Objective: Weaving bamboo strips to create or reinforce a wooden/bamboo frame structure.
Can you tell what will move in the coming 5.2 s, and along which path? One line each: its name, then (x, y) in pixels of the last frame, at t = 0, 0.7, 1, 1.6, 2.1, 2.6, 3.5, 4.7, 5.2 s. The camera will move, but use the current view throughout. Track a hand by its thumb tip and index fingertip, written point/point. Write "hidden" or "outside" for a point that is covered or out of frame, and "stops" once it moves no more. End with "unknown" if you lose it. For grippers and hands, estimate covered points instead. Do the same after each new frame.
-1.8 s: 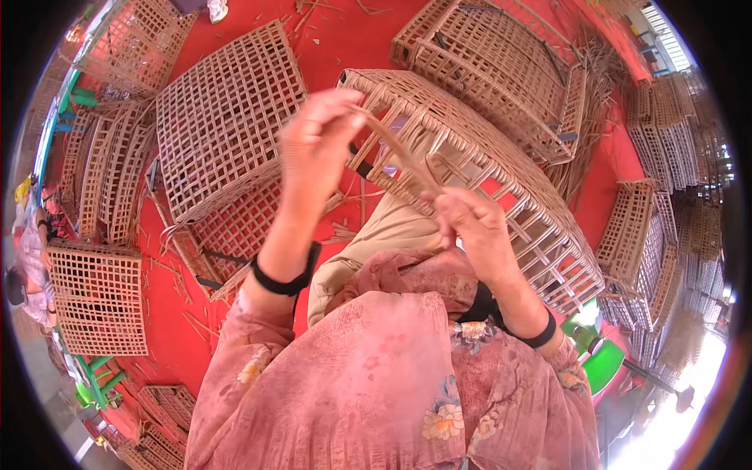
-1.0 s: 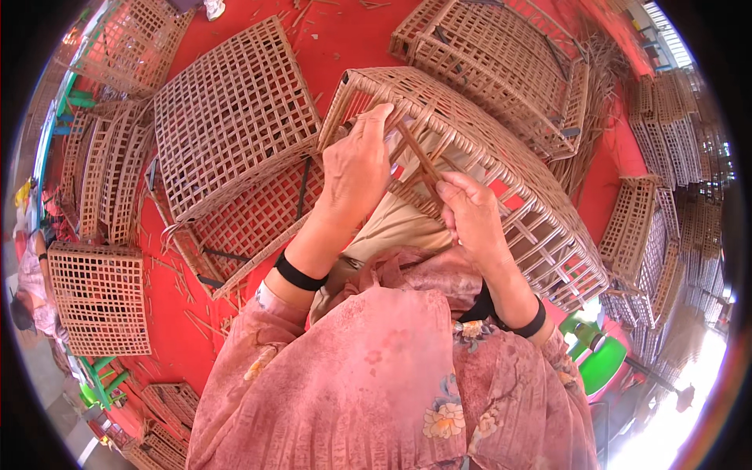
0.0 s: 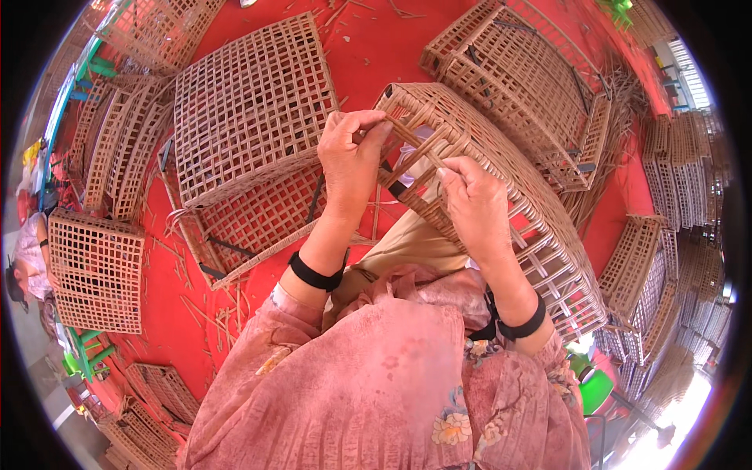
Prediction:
woven lattice basket frame: (505, 188) (498, 184) (494, 182) (494, 182) (497, 182) (498, 187) (483, 185) (625, 186) (622, 197)
long doubled bamboo strip: (416, 142) (415, 141) (421, 145) (422, 144) (416, 139) (410, 138) (341, 90) (652, 189) (655, 176)
left hand: (385, 127)/(379, 116) (387, 134)/(382, 134) (397, 133)/(391, 136) (399, 131)/(391, 138) (391, 132)/(385, 142) (368, 107)/(370, 101) (288, 55)/(286, 30) (640, 139)/(636, 147) (636, 133)/(626, 133)
right hand: (445, 171)/(445, 169) (446, 170)/(445, 171) (448, 173)/(446, 175) (448, 165)/(445, 168) (444, 161)/(444, 163) (426, 156)/(439, 159) (391, 236)/(384, 216) (613, 270)/(646, 266) unknown

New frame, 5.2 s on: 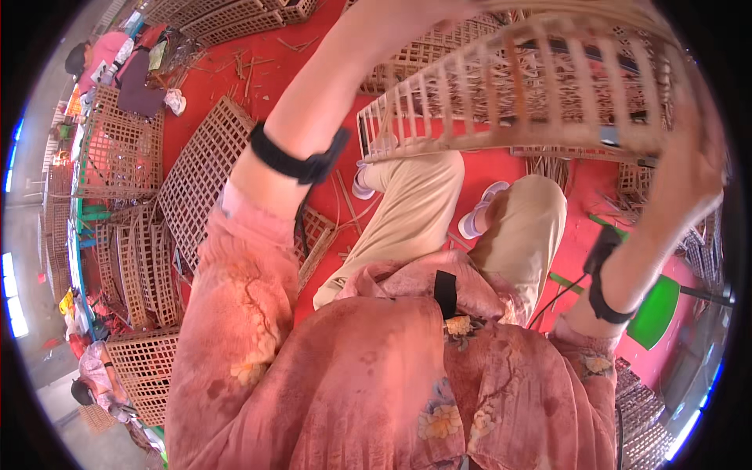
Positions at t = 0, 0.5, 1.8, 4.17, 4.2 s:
woven lattice basket frame: (529, 82) (556, 113) (451, 177) (506, 183) (504, 183)
long doubled bamboo strip: (529, 29) (555, 75) (419, 177) (538, 164) (535, 164)
left hand: (461, 8)/(458, 18) (355, 129)/(351, 132) (250, 183)/(251, 178) (229, 191)/(226, 188) (229, 192)/(226, 190)

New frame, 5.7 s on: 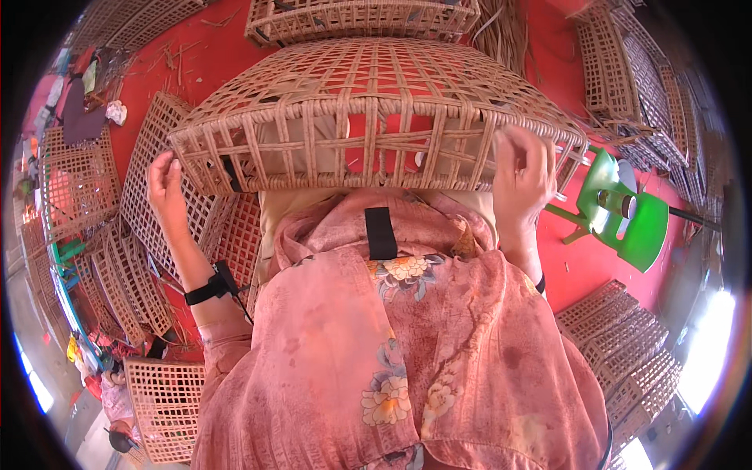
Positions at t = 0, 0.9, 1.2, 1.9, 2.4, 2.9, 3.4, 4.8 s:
woven lattice basket frame: (376, 117) (346, 120) (333, 121) (319, 119) (307, 121) (305, 122) (302, 118) (330, 120)
long doubled bamboo strip: (376, 139) (349, 133) (345, 171) (305, 174) (297, 179) hidden hidden hidden
left hand: (173, 160)/(169, 151) (342, 176)/(340, 147) (337, 185)/(324, 152) (264, 175)/(239, 162) (180, 156)/(174, 144) (171, 136)/(164, 141) (172, 133)/(170, 136) (211, 128)/(211, 109)
right hand: (501, 132)/(507, 130) (395, 172)/(399, 137) (389, 171)/(392, 139) (354, 192)/(339, 167) (329, 182)/(315, 158) (226, 154)/(201, 128) (210, 120)/(206, 115) (249, 119)/(240, 104)

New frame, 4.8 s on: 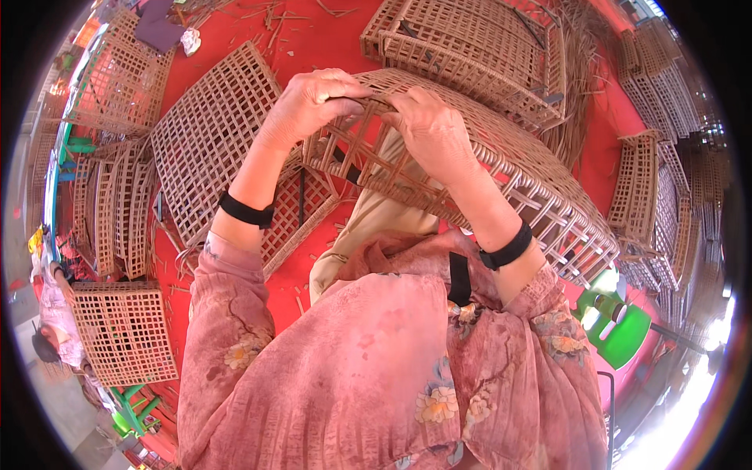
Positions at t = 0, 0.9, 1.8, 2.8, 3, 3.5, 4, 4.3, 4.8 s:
woven lattice basket frame: (470, 164) (481, 164) (491, 165) (513, 180) (514, 179) (515, 178) (537, 132) (530, 136) (529, 146)
left hand: (356, 106)/(367, 90) (396, 131)/(416, 114) (447, 152)/(467, 135) (494, 178)/(512, 159) (488, 174)/(507, 154) (471, 138)/(487, 120) (523, 90)/(554, 90) (555, 120)/(570, 115) (552, 124)/(567, 121)
right hand: (395, 122)/(395, 104) (450, 151)/(451, 126) (495, 176)/(497, 146) (531, 197)/(539, 175) (531, 195)/(538, 174) (524, 167)/(525, 160) (579, 146)/(591, 125) (575, 146)/(584, 131) (575, 151)/(581, 136)

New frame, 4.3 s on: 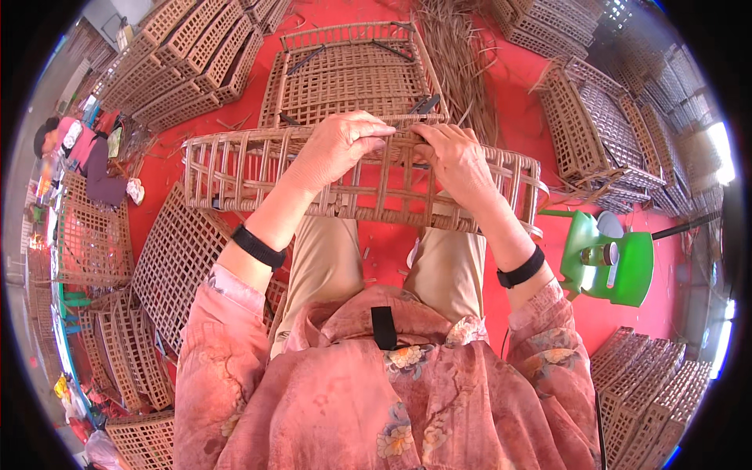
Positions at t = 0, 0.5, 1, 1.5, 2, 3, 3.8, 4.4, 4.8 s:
woven lattice basket frame: (367, 174) (369, 183) (370, 197) (371, 216) (383, 220) (415, 217) (383, 223) (354, 226) (365, 229)
left hand: (380, 144)/(394, 128) (378, 150)/(392, 136) (413, 172)/(424, 153) (417, 186)/(425, 171) (455, 212)/(463, 189) (497, 240)/(507, 211) (463, 283)/(463, 276) (381, 289)/(383, 259) (399, 292)/(404, 266)
right hand: (420, 150)/(419, 130) (420, 156)/(418, 137) (444, 175)/(449, 155) (473, 197)/(482, 166) (484, 211)/(486, 189) (520, 231)/(523, 212) (521, 282)/(523, 273) (536, 258)/(535, 253) (534, 257)/(535, 254)

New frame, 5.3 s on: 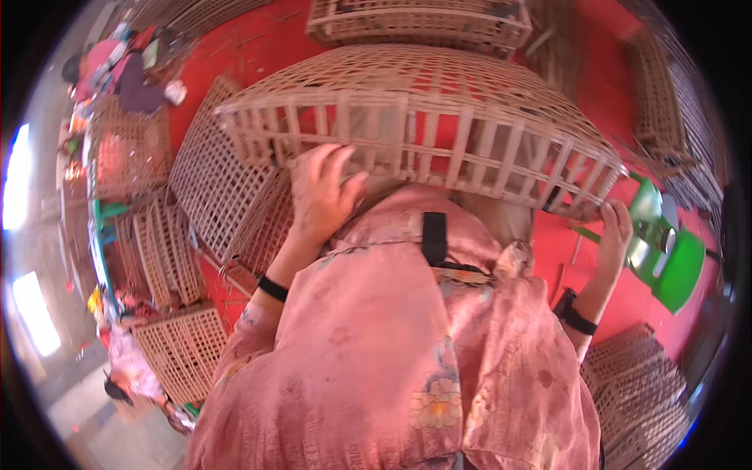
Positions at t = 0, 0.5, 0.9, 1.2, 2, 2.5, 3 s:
woven lattice basket frame: (417, 123) (445, 123) (418, 125) (413, 130) (391, 142) (410, 136) (436, 113)
loose bamboo strip: hidden hidden (528, 224) (528, 224) (538, 182) (532, 330) (578, 295)
left hand: (358, 177)/(346, 152) (259, 122)/(250, 108) (244, 73)/(235, 82) (237, 70)/(220, 81) (222, 88)/(208, 74) (240, 72)/(238, 76) (257, 71)/(253, 74)
right hand: (603, 204)/(601, 201) (547, 223)/(548, 214) (529, 189)/(526, 196) (537, 163)/(535, 166) (512, 185)/(513, 189) (548, 321)/(545, 316) (586, 320)/(584, 316)

